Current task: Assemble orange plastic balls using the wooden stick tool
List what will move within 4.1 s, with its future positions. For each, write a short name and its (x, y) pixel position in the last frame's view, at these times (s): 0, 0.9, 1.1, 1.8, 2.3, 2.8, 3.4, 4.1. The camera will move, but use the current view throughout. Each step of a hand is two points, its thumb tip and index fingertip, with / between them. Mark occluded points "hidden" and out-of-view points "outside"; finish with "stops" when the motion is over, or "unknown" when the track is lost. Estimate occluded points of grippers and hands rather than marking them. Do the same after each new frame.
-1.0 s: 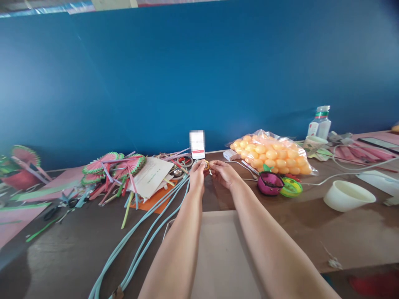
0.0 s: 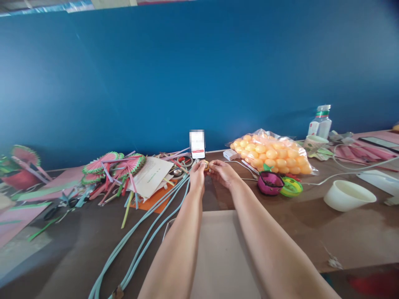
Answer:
small orange plastic ball: (206, 166) (206, 167) (201, 167) (195, 171) (194, 169) (194, 169) (194, 169) (191, 167)
wooden-handled hammer: hidden hidden (228, 183) (226, 171) (226, 171) (226, 173) (226, 173) (225, 169)
left hand: (205, 161)/(206, 160) (205, 162)/(205, 161) (199, 163)/(198, 163) (190, 165)/(189, 165) stops
right hand: (208, 165)/(212, 166) (205, 164)/(210, 166) (208, 164)/(212, 166) (215, 164)/(213, 158) (214, 166)/(209, 161) (213, 167)/(208, 162) (213, 167)/(208, 163) (215, 163)/(210, 157)

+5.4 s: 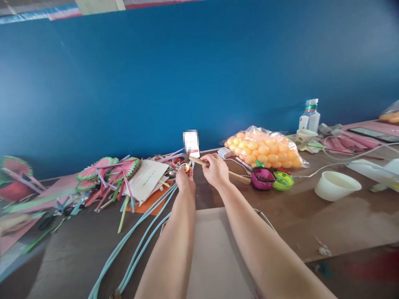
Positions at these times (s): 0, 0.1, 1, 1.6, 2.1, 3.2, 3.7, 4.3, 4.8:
small orange plastic ball: (186, 168) (188, 167) (188, 169) (188, 169) (188, 168) (200, 163) stops
wooden-handled hammer: (218, 169) (218, 169) (219, 170) (218, 170) (224, 175) hidden hidden (226, 186) (226, 186)
left hand: (183, 166)/(183, 165) (183, 166)/(183, 165) (183, 165)/(183, 166) (183, 166)/(183, 166) (182, 165)/(183, 165) (199, 158)/(200, 158) (200, 161)/(201, 162) (200, 162)/(198, 161) (199, 160)/(199, 159)
right hand: (207, 165)/(201, 161) (207, 165)/(201, 161) (207, 166)/(201, 162) (207, 167)/(201, 163) (213, 168)/(210, 163) (202, 159)/(200, 158) (203, 163)/(200, 163) stops

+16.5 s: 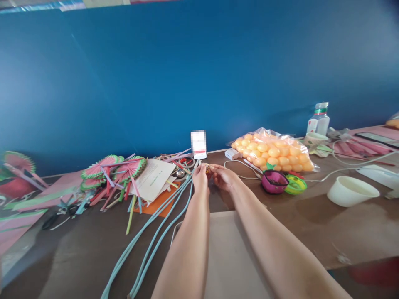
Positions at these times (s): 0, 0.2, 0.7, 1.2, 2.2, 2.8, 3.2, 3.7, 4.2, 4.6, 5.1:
small orange plastic ball: (207, 169) (207, 169) (208, 169) (207, 169) (208, 169) (209, 169) (207, 167) (208, 168) (200, 170) stops
wooden-handled hammer: (236, 190) (236, 190) (236, 190) (236, 190) (236, 190) (236, 190) (236, 190) (236, 190) (235, 187) (234, 180) (236, 177)
left hand: (205, 163)/(206, 164) (205, 164)/(206, 164) (205, 163)/(206, 163) (204, 164)/(206, 163) (205, 163)/(206, 162) (206, 163)/(206, 162) (204, 163)/(206, 162) (206, 163)/(208, 163) (196, 166)/(196, 166) (193, 168)/(194, 168) (192, 166)/(192, 164)
right hand: (210, 168)/(210, 166) (209, 168)/(210, 166) (210, 168)/(211, 167) (210, 169)/(212, 167) (209, 168)/(212, 167) (208, 168)/(212, 167) (210, 162)/(213, 166) (207, 166)/(212, 169) (217, 179)/(219, 174) (221, 172)/(218, 166) (219, 168)/(214, 162)

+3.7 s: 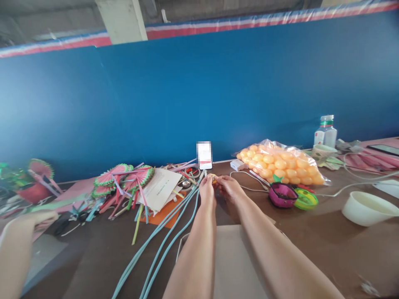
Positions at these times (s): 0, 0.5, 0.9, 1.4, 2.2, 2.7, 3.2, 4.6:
small orange plastic ball: (213, 179) (206, 180) (204, 182) (204, 180) (202, 179) stops
wooden-handled hammer: (243, 201) (241, 199) (240, 192) (241, 188) (239, 184) stops
left hand: (211, 174)/(213, 174) (202, 176)/(202, 176) (199, 178)/(199, 178) (198, 176)/(198, 174) stops
right hand: (213, 176)/(218, 180) (223, 190)/(225, 184) (226, 183)/(223, 177) (225, 179)/(219, 173) (225, 178)/(218, 171) (226, 175)/(219, 168) (225, 176)/(217, 170) (223, 177)/(216, 171)

